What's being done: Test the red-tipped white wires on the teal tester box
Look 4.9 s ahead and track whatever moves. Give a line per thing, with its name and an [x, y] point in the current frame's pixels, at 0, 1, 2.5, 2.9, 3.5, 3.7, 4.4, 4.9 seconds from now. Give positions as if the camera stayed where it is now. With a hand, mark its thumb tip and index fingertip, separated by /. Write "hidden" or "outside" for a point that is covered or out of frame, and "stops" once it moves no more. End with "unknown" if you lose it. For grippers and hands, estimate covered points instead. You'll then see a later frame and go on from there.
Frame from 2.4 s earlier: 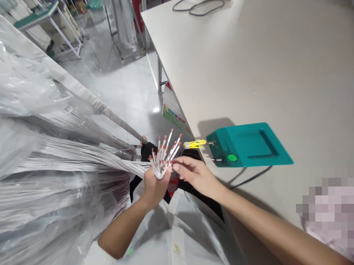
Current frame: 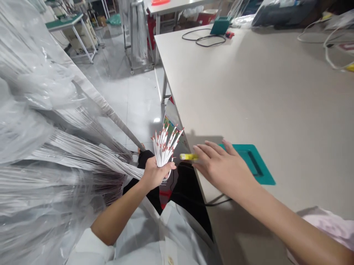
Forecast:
bundle of red-tipped white wires: [164, 152] [174, 149] [163, 167] [157, 159] [157, 160] [163, 163] [166, 164] [161, 164]
left hand: [174, 163]/[173, 158] [182, 162]/[182, 157] [179, 178]/[168, 187] [171, 167]/[170, 173] [169, 168]/[166, 164] [171, 171]/[170, 168] [171, 174]/[172, 173] [168, 173]/[169, 177]
right hand: [195, 160]/[193, 150] [196, 158]/[195, 155] [178, 172]/[174, 169] [183, 163]/[178, 168] [171, 170]/[168, 173] [168, 175]/[168, 184] [174, 170]/[174, 174] [175, 171]/[171, 164]

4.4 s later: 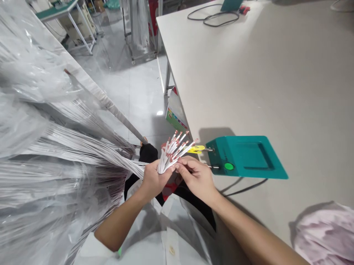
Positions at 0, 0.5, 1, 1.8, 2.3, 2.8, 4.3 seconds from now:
bundle of red-tipped white wires: [168, 158] [162, 157] [156, 154] [155, 153] [159, 155] [162, 159] [156, 156]
left hand: [173, 167]/[174, 166] [170, 167]/[171, 170] [170, 167]/[169, 174] [170, 165]/[168, 167] [171, 163]/[173, 171] [173, 169]/[173, 175] [170, 166]/[167, 166]
right hand: [176, 163]/[176, 168] [177, 164]/[173, 158] [172, 166]/[170, 166] [173, 163]/[169, 162] [176, 163]/[173, 166] [177, 168]/[175, 166] [173, 164]/[171, 164]

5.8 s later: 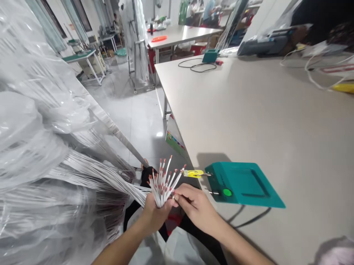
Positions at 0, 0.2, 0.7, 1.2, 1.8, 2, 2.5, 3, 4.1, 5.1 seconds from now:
bundle of red-tipped white wires: [162, 189] [163, 190] [165, 197] [169, 192] [175, 186] [175, 185] [168, 168] [172, 166] [164, 172] [158, 178]
right hand: [176, 193]/[175, 205] [176, 194]/[175, 205] [177, 204]/[176, 209] [180, 195]/[179, 204] [183, 196]/[183, 201] [189, 197]/[189, 205] [207, 177]/[198, 168] [207, 173]/[204, 178] [193, 191]/[187, 185] [180, 194]/[178, 183]

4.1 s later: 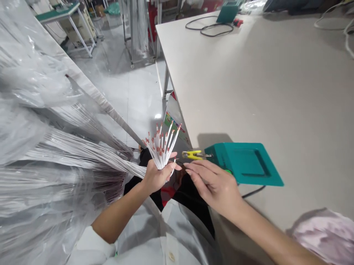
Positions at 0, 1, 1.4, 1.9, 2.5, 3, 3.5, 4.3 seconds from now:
bundle of red-tipped white wires: [161, 152] [154, 159] [155, 159] [144, 153] [118, 159] [109, 160] [99, 164] [140, 168]
left hand: [175, 162]/[175, 153] [167, 167]/[168, 164] [169, 170]/[168, 170] [157, 159]/[157, 160] [130, 159]/[134, 160] [123, 160]/[127, 165] [115, 163]/[120, 169] [152, 174]/[154, 173]
right hand: [191, 171]/[184, 166] [176, 174]/[174, 163] [176, 169]/[174, 161] [175, 168]/[173, 171] [174, 178]/[181, 186] [167, 190]/[166, 193] [145, 175]/[142, 175] [153, 168]/[155, 176]

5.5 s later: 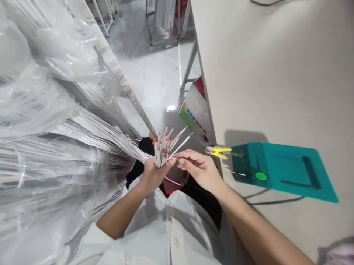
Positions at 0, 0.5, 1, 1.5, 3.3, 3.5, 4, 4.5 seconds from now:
bundle of red-tipped white wires: [163, 152] [165, 153] [162, 152] [163, 151] [121, 142] [140, 143] [167, 150] [164, 153]
left hand: [174, 160]/[176, 162] [175, 161]/[176, 166] [177, 163]/[177, 163] [176, 163]/[175, 162] [143, 159]/[144, 160] [158, 156]/[158, 158] [178, 163]/[179, 164] [178, 170]/[177, 173]
right hand: [179, 158]/[175, 158] [179, 159]/[177, 162] [177, 156]/[177, 162] [183, 158]/[178, 154] [159, 164]/[159, 159] [163, 156]/[162, 154] [197, 165]/[190, 162] [178, 170]/[176, 169]

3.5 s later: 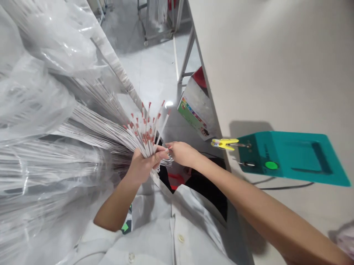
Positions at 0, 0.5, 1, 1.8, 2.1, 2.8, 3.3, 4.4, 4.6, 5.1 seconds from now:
bundle of red-tipped white wires: [146, 140] [174, 146] [172, 149] [170, 150] [167, 148] [177, 155] [185, 135] [204, 130] [204, 130] [195, 134]
left hand: [166, 152]/[166, 155] [188, 158]/[188, 159] [188, 165]/[187, 168] [184, 160]/[183, 167] [183, 157]/[183, 164] [187, 162]/[187, 161] [200, 148]/[197, 138] [217, 146]/[213, 136] [216, 146]/[212, 136] [208, 148]/[205, 138]
right hand: [168, 152]/[166, 150] [208, 159]/[201, 156] [189, 165]/[186, 164] [190, 161]/[183, 159] [198, 159]/[191, 154] [194, 162]/[195, 167] [243, 148]/[237, 137] [238, 143]/[242, 148] [236, 147]/[232, 134] [229, 149]/[233, 129]

